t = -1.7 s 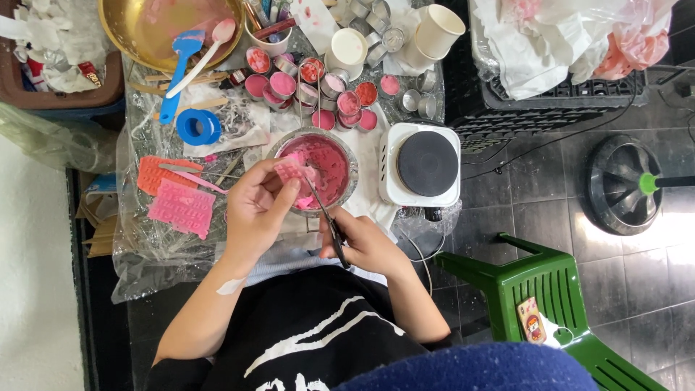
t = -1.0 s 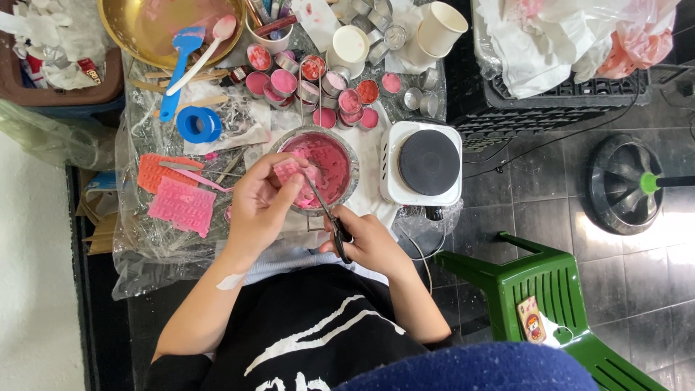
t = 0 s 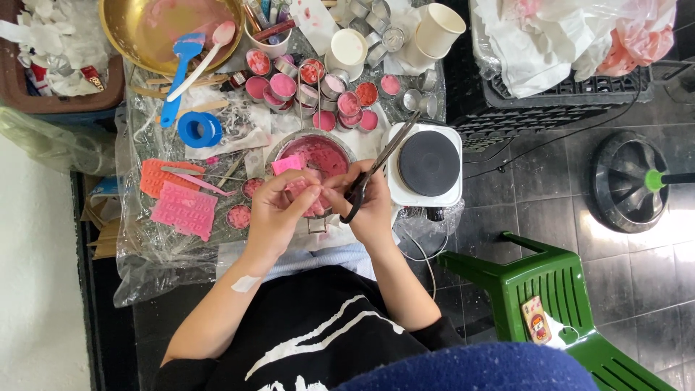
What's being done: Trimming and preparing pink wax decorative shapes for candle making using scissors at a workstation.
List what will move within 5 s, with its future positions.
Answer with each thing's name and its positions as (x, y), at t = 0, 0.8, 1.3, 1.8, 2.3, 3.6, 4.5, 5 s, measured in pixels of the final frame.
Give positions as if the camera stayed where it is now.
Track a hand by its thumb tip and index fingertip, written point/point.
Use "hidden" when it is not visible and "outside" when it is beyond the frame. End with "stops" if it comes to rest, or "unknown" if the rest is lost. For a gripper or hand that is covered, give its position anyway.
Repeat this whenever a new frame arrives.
black-handled scissors: (367, 177) (330, 216) (327, 220) (332, 218) (350, 188) (353, 177) (326, 218) (330, 218)
small pale pink wax piece: (303, 189) (290, 180) (290, 182) (291, 183) (300, 195) (299, 195) (283, 186) (283, 187)
left hand: (313, 189)/(315, 179) (301, 182)/(302, 176) (304, 183)/(304, 178) (305, 184)/(305, 181) (313, 193)/(309, 188) (310, 197)/(311, 190) (301, 189)/(301, 185) (301, 189)/(301, 183)
right hand: (327, 193)/(349, 179) (335, 252)/(319, 233) (329, 254)/(317, 236) (330, 250)/(327, 236) (325, 201)/(326, 193) (331, 190)/(331, 187) (321, 252)/(325, 237) (328, 253)/(332, 240)

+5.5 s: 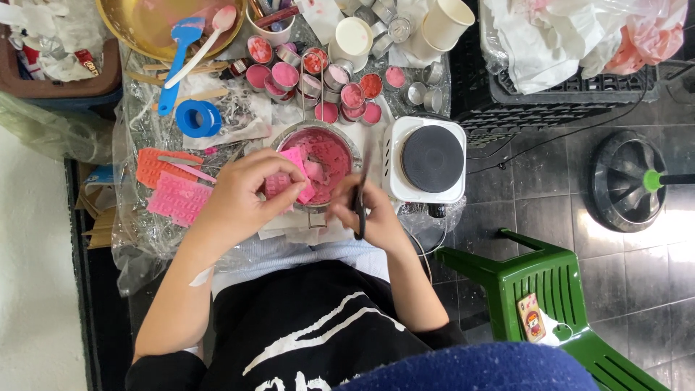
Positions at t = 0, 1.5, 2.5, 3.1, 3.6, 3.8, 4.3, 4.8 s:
black-handled scissors: (361, 195) (327, 211) (338, 197) (348, 186) (337, 204) (333, 209) (336, 221) (331, 223)
small pale pink wax piece: (278, 185) (287, 174) (237, 179) (220, 174) (280, 166) (293, 170) (284, 162) (287, 158)
left hand: (302, 188)/(295, 177) (306, 173)/(308, 171) (267, 176)/(262, 171) (242, 169)/(244, 162) (281, 168)/(265, 134) (295, 172)/(275, 144) (291, 163)/(269, 134) (294, 163)/(274, 129)
right hand: (334, 208)/(340, 194) (331, 244)/(317, 229) (345, 229)/(330, 221) (345, 212)/(337, 208) (327, 237)/(327, 219) (329, 248)/(326, 229) (341, 257)/(332, 245) (335, 261)/(335, 251)

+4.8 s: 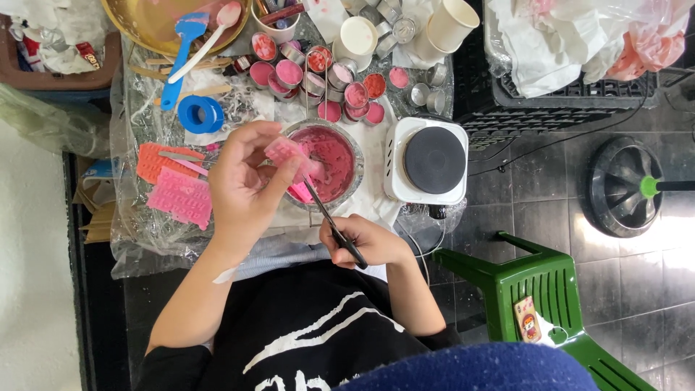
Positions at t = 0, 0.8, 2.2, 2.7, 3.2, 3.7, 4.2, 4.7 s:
black-handled scissors: (331, 222) (335, 221) (347, 220) (357, 225) (354, 221) (341, 218) (332, 219) (334, 219)
small pale pink wax piece: (289, 155) (303, 158) (333, 175) (328, 183) (321, 170) (324, 172) (324, 175) (328, 178)
left hand: (297, 160)/(276, 125) (292, 172)/(276, 146) (307, 187)/(311, 169) (301, 194)/(314, 178) (306, 189)/(317, 175) (300, 178)/(299, 163) (296, 173)/(293, 162) (296, 172)/(300, 163)
right hand: (336, 260)/(335, 249) (337, 259)/(344, 247) (355, 257)/(354, 246) (371, 256)/(372, 247) (361, 253)/(367, 244) (339, 251)/(351, 239) (334, 254)/(333, 245) (336, 253)/(337, 246)

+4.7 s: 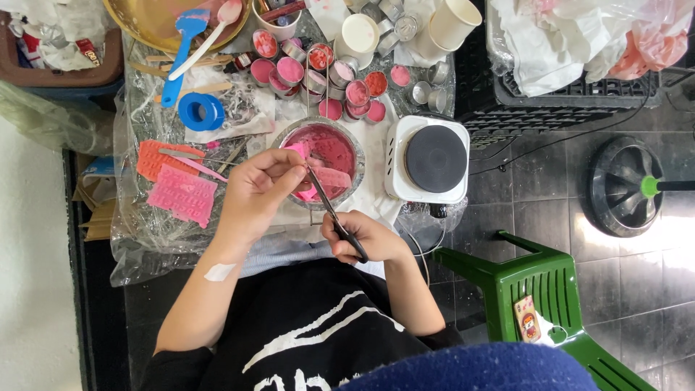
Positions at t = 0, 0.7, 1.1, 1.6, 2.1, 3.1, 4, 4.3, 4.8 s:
black-handled scissors: (336, 218) (333, 210) (324, 217) (383, 193) (372, 171) (374, 171) (348, 210) (334, 217) (335, 215)
small pale pink wax piece: (330, 177) (323, 159) (303, 164) (323, 176) (335, 182) (335, 186) (299, 167) (306, 170) (310, 172)
left hand: (298, 171)/(302, 162) (290, 164)/(290, 150) (274, 174)/(278, 159) (299, 178)/(302, 166) (273, 183)/(266, 168) (316, 194)/(322, 183) (296, 178)/(296, 169) (307, 179)/(304, 168) (312, 181)/(306, 159)
right hand: (338, 252)/(338, 245) (350, 238)/(343, 239) (346, 241)/(335, 246) (375, 226)/(357, 209) (349, 176)/(351, 178) (351, 180)/(351, 181) (337, 237)/(330, 218) (324, 252)/(324, 231) (329, 247)/(327, 232)

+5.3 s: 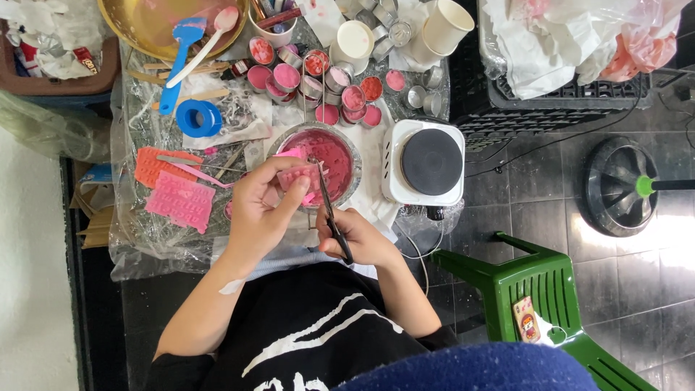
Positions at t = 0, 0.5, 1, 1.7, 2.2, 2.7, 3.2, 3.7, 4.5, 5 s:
black-handled scissors: (331, 217) (339, 215) (338, 220) (338, 221) (339, 225) stops
small pale pink wax piece: (299, 177) (289, 159) (294, 155) (297, 155) (305, 158) (306, 162) stops
left hand: (304, 182)/(307, 165) (297, 168)/(298, 162) (298, 170)/(305, 157) (300, 170)/(304, 159) (300, 165)/(303, 172) (303, 170)/(300, 170) (304, 172)/(305, 169) (302, 171)/(301, 173) (301, 175)/(297, 179) (303, 174)/(302, 170)
right hand: (321, 249)/(330, 237) (339, 251)/(344, 241) (338, 254)/(344, 244) (334, 255)/(342, 243) (339, 261)/(348, 246) (346, 263)/(351, 251) (343, 260)/(353, 249) (343, 261)/(352, 247) (345, 262)/(346, 248) (340, 258)/(347, 247)

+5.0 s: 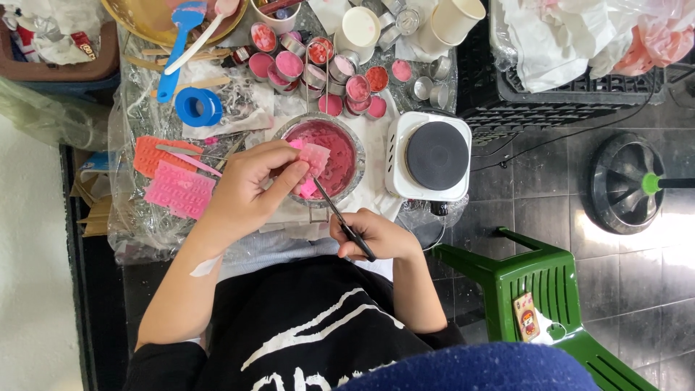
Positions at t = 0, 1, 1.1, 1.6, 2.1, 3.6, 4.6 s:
black-handled scissors: (343, 222) (352, 221) (354, 217) (351, 218) (350, 218) (347, 213) (363, 152)
small pale pink wax piece: (313, 159) (327, 165) (332, 157) (331, 159) (311, 152) (299, 150) (325, 161)
left hand: (305, 168)/(304, 164) (319, 172)/(319, 163) (329, 181)/(324, 141) (320, 179)/(314, 146) (301, 166)/(304, 142) (308, 163)/(306, 149) (250, 172)/(242, 161)
right hand: (341, 254)/(348, 242) (352, 253)/(362, 242) (350, 249)/(358, 238) (347, 248)/(356, 238) (348, 253)/(356, 238) (328, 236)/(350, 222) (336, 158)/(339, 160)

